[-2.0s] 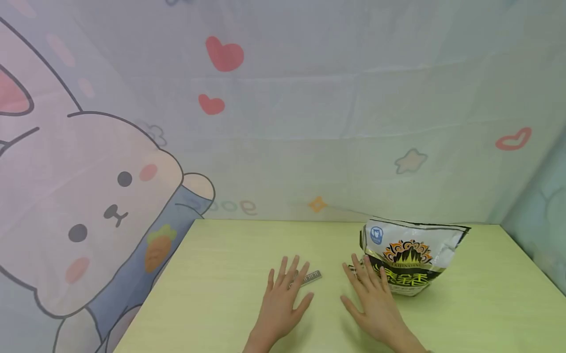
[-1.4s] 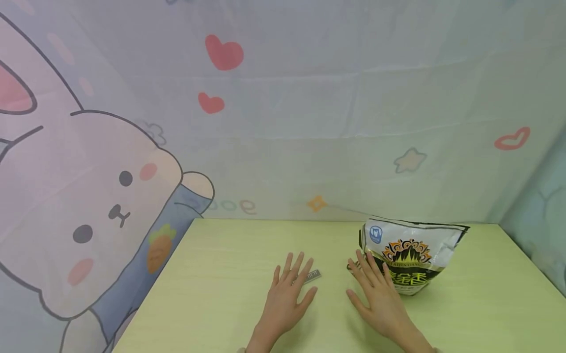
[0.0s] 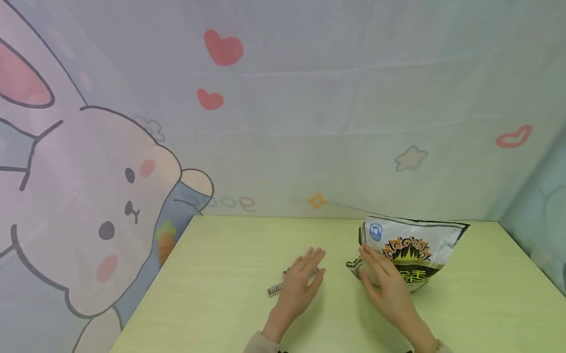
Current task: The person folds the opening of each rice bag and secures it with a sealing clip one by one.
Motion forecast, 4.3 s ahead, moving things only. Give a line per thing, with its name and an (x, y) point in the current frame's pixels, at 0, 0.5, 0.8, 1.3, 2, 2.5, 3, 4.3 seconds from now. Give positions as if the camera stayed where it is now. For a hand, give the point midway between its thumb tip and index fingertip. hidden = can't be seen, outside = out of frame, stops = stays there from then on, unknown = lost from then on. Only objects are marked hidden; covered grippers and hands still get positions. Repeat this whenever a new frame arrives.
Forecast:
left hand: (320, 256) (327, 252) (329, 250) (332, 245) (340, 242) (344, 239) (347, 235) (357, 235)
right hand: (354, 255) (359, 250) (361, 246) (367, 241) (372, 229) (374, 225) (380, 221) (379, 217)

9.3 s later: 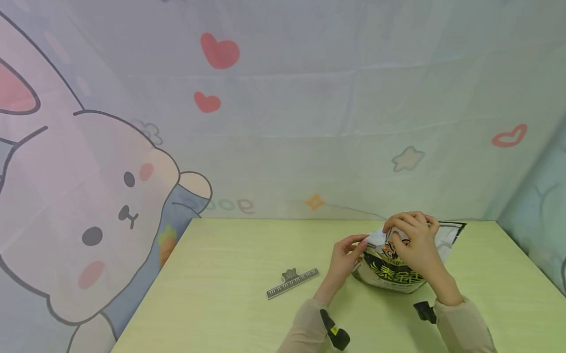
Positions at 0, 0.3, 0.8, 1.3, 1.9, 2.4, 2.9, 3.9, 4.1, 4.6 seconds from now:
left hand: (361, 236) (361, 236) (362, 237) (361, 236) (360, 237) (358, 238) (356, 239) (348, 248) (343, 252) (328, 262)

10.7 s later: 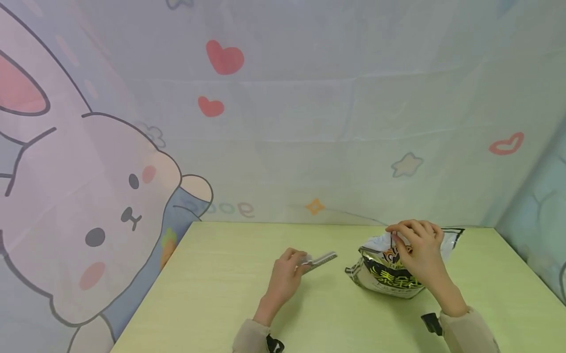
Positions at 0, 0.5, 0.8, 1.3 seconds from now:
piano-key patterned sealing clip: (310, 264) (317, 257) (322, 254) (336, 250)
left hand: (306, 255) (312, 249) (316, 247) (327, 244)

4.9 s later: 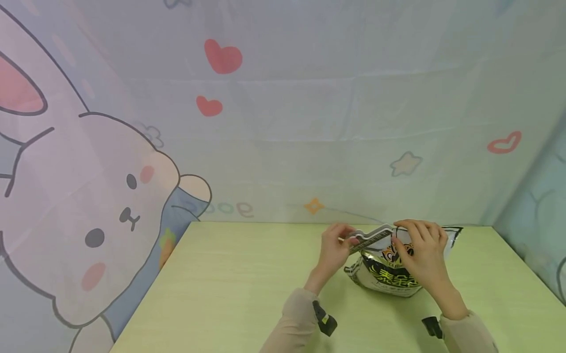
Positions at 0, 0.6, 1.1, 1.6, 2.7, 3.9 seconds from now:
piano-key patterned sealing clip: (369, 237) (371, 237) (373, 236) (372, 235) (379, 233) (385, 239)
left hand: (352, 232) (353, 231) (355, 230) (353, 229) (359, 228) (364, 232)
right hand: (385, 227) (386, 226) (389, 224) (389, 225) (395, 222) (403, 227)

